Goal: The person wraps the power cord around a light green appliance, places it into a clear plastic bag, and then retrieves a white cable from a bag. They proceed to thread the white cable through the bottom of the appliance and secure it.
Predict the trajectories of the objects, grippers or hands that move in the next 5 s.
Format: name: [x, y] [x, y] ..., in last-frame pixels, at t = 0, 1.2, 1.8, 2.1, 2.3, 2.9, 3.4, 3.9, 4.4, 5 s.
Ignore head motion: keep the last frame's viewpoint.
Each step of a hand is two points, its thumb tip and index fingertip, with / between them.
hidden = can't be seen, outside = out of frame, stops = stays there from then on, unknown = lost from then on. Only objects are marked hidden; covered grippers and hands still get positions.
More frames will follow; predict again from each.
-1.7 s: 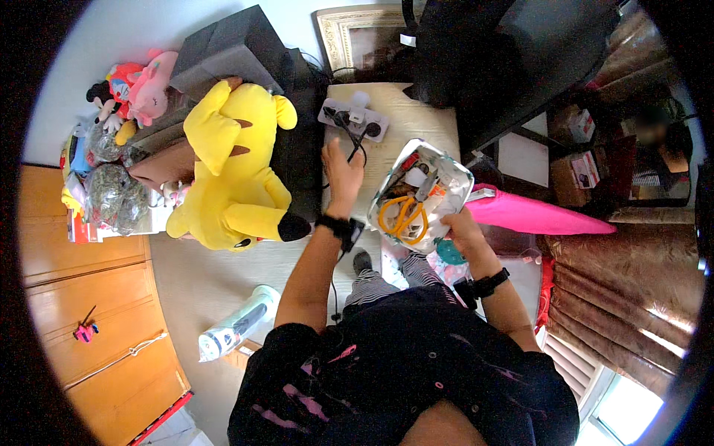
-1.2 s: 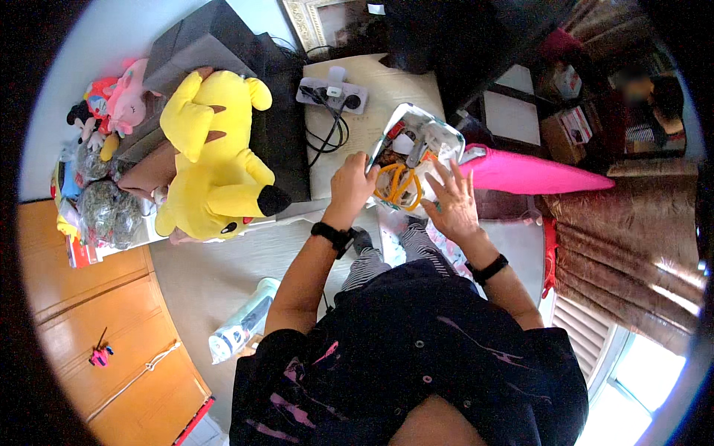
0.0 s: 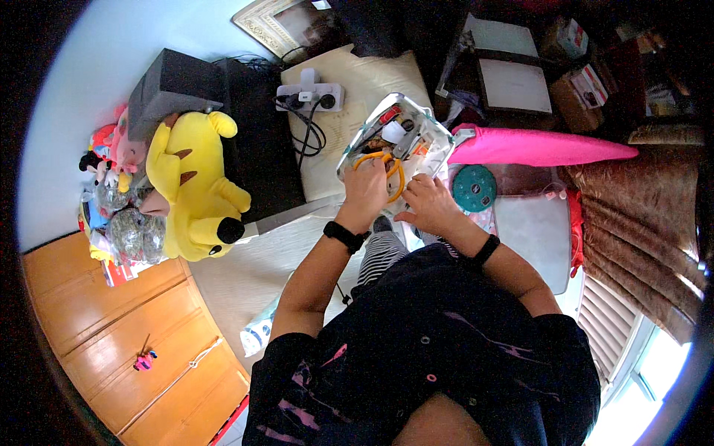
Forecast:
yellow-handled scissors: [390, 165] [344, 152] [345, 152] [346, 152] [344, 152] [321, 198] [313, 195] [320, 187] [321, 177] [332, 170]
small white plastic piece: hidden [408, 139] [405, 130] [427, 116] [429, 105] [323, 176] [317, 188] [322, 181] [321, 169] [328, 159]
left hand: [381, 181]/[379, 169] [349, 165]/[340, 154] [348, 164]/[347, 156] [349, 162]/[348, 154] [348, 162]/[346, 155] [339, 198]/[339, 190] [332, 200]/[342, 200] [342, 194]/[339, 193] [343, 183]/[342, 188] [354, 179]/[349, 183]
right hand: [401, 221]/[410, 197] [394, 183]/[388, 174] [428, 158]/[425, 153] [436, 145]/[435, 139] [437, 149]/[439, 139] [351, 219]/[345, 214] [402, 141]/[391, 120] [413, 158]/[398, 147] [402, 166]/[396, 162] [375, 175]/[366, 155]

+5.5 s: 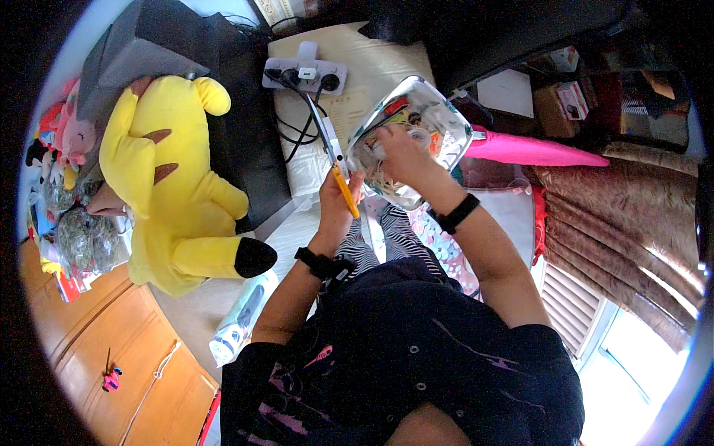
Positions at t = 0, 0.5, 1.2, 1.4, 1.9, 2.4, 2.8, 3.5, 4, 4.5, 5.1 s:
yellow-handled scissors: [335, 163] [335, 164] [338, 162] [335, 162] [334, 164] [330, 164] [339, 171] [359, 177] [387, 185] [401, 150] [396, 190]
white cable: [386, 165] [386, 165] [404, 153] [409, 149] [423, 140] [460, 128] [459, 126] [465, 122] [481, 125] [478, 136] [465, 136]
tangled beige cord: [389, 161] [389, 161] [406, 151] [411, 149] [425, 142] [432, 133] [433, 126] [444, 122] [448, 129] [452, 139] [440, 136]
left hand: [361, 173]/[355, 177] [361, 173]/[357, 178] [359, 171]/[355, 186] [357, 170]/[353, 185] [362, 170]/[357, 177] [362, 170]/[356, 173] [362, 181]/[356, 176] [370, 189]/[362, 172] [381, 191]/[373, 182] [391, 151]/[385, 137] [413, 134]/[403, 117]
right hand: [384, 162]/[381, 136] [425, 135]/[427, 111] [385, 166]/[378, 154] [375, 174]/[377, 162] [428, 133]/[421, 114] [489, 99]/[476, 91] [483, 96]/[468, 94] [473, 83]/[455, 77] [510, 91]/[484, 83] [503, 100]/[474, 94] [485, 99]/[461, 93]

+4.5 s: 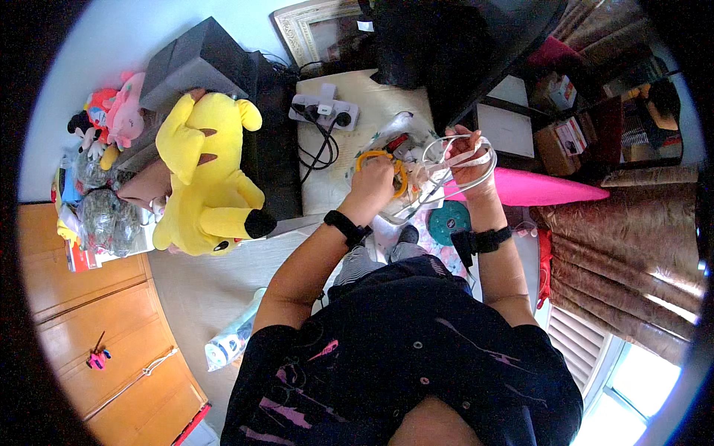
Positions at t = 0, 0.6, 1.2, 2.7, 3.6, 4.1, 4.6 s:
yellow-handled scissors: [387, 169] [370, 187] stops
white cable: [460, 164] [446, 163] [448, 160] [416, 149] [328, 136] [182, 192] [255, 183]
tangled beige cord: [440, 168] [427, 165] [431, 165] [418, 180] [403, 194] [392, 203] [392, 203]
left hand: [389, 179]/[384, 167] [401, 160]/[395, 147] [414, 170]/[409, 163] [411, 167]/[406, 157] [293, 117]/[343, 128] [73, 199]/[91, 182] [162, 139]/[194, 130]
right hand: [481, 131]/[457, 129] [463, 130]/[445, 127] [460, 124]/[447, 121] [433, 143]/[428, 141] [384, 170]/[380, 147] [402, 164]/[399, 156] [375, 152]/[376, 147]

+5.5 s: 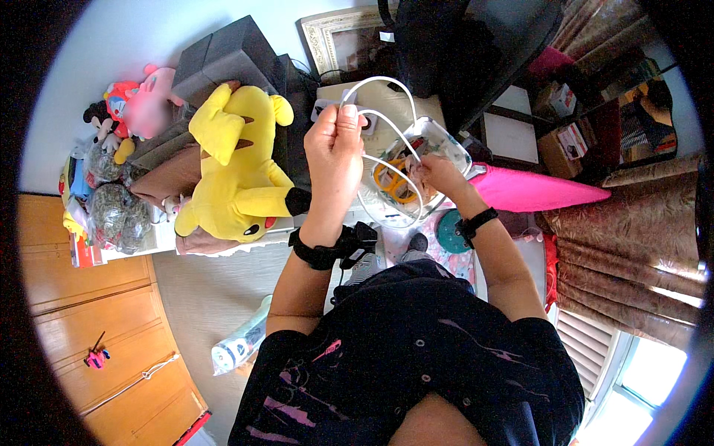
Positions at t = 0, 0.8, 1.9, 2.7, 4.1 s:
white leaf-patterned fabric storage basket: [418, 169] [418, 169] [418, 169] [418, 169] [539, 120]
white cable: [379, 145] [404, 135] [444, 201] [361, 181] [382, 210]
left hand: [351, 106]/[362, 124] [376, 128]/[392, 134] [418, 211]/[423, 195] [354, 189]/[356, 188] [379, 195]/[384, 202]
right hand: [417, 165]/[420, 163] [429, 141]/[425, 137] [444, 144]/[448, 132] [446, 196]/[454, 190] [535, 134]/[535, 130]

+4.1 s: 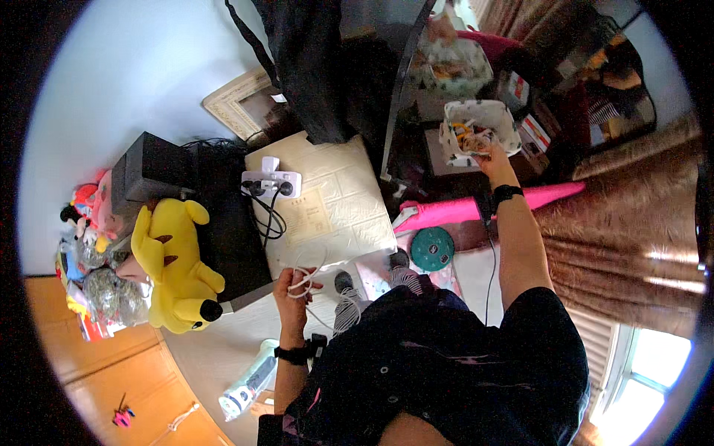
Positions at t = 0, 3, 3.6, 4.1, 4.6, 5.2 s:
white cable: [305, 284] [298, 378] [298, 378] [294, 395] [288, 394] [293, 388]
left hand: [298, 272]/[307, 275] [299, 386]/[300, 385] [294, 381]/[295, 380] [292, 399]/[291, 395] stops
right hand: [480, 144]/[481, 139] [318, 346]/[316, 347] [304, 358]/[295, 355] [295, 391]/[292, 390] [278, 375]/[275, 373] [283, 358]/[276, 354]

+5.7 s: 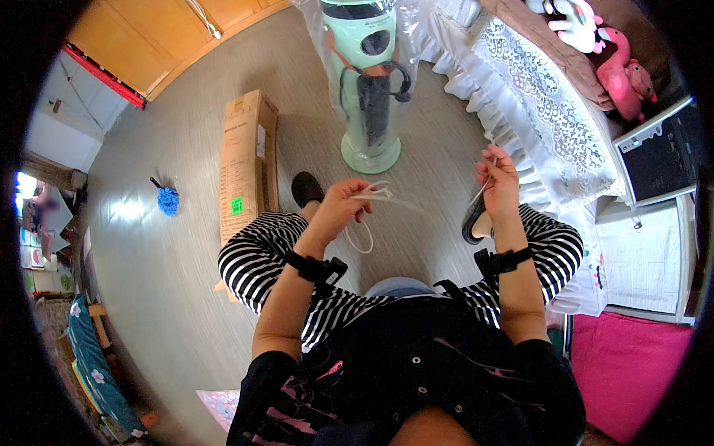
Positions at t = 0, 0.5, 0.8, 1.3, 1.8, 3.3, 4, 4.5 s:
white cable: [390, 201] [419, 188] [433, 191] [420, 202] [394, 185] [549, 44] [554, 73] [460, 181]
light green tower fan in clear plastic bag: [367, 84] [367, 84] [370, 80] [369, 85] [327, 127] [407, 102] [475, 119] [477, 156]
left hand: [370, 193]/[377, 193] [383, 111]/[385, 84] [396, 11]/outside [392, 13]/outside [274, 128]/[289, 48] [278, 176]/[302, 166] [368, 199]/[383, 197] [386, 208]/[397, 209]
right hand: [484, 167]/[483, 149] [434, 172]/[425, 171] [443, 182]/[433, 183] [431, 187]/[421, 191] [421, 164]/[408, 174] [534, 9]/[542, 6] [523, 25]/[536, 7] [467, 137]/[482, 128]

